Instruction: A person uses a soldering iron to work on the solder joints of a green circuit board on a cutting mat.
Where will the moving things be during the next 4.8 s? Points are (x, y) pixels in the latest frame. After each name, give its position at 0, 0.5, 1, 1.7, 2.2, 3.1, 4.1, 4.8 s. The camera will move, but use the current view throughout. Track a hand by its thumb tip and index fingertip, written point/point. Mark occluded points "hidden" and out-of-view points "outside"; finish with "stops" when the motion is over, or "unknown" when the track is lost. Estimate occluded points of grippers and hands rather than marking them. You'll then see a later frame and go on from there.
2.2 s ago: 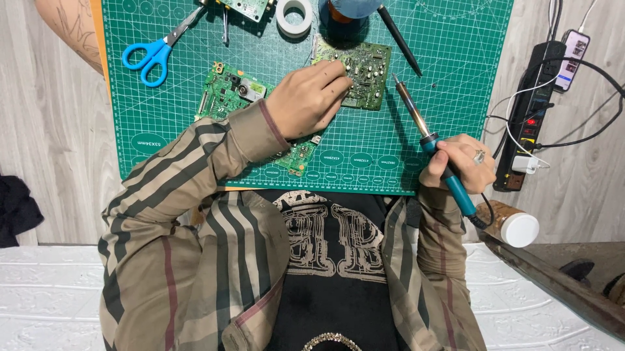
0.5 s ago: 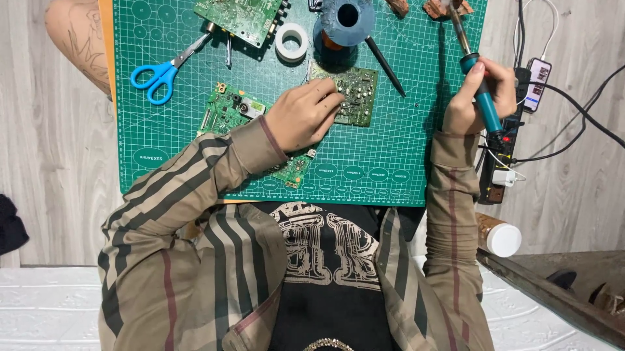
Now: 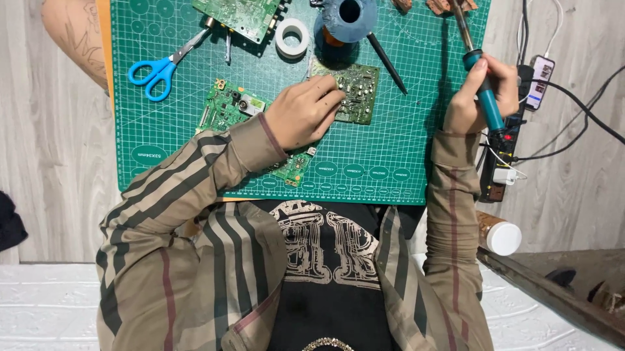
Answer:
teal-handled soldering iron: (474, 60) (490, 68) (452, 90) (439, 90) (435, 90) (432, 85) stops
right hand: (484, 60)/(482, 55) (509, 67)/(500, 63) (475, 67)/(464, 74) (459, 67)/(450, 81) (454, 67)/(449, 76) (447, 69)/(453, 69) (449, 72)/(468, 55) (453, 71)/(472, 55)

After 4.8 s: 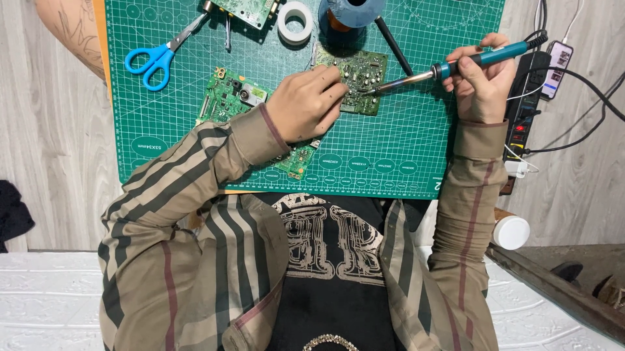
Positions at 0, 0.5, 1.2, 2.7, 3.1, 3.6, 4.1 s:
right hand: (465, 59)/(487, 41) (461, 61)/(486, 40) (461, 52)/(486, 47) (462, 50)/(483, 50) (463, 50)/(484, 48) (476, 50)/(493, 49) (469, 50)/(490, 47)

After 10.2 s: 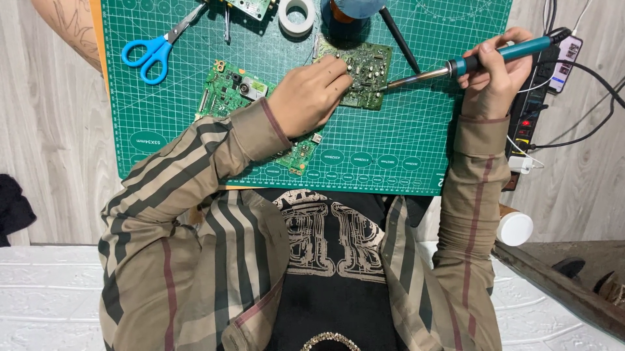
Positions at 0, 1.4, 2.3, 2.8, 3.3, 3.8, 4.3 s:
right hand: (487, 47)/(510, 34) (483, 47)/(504, 35) (478, 40)/(498, 40) (480, 35)/(497, 38) stops

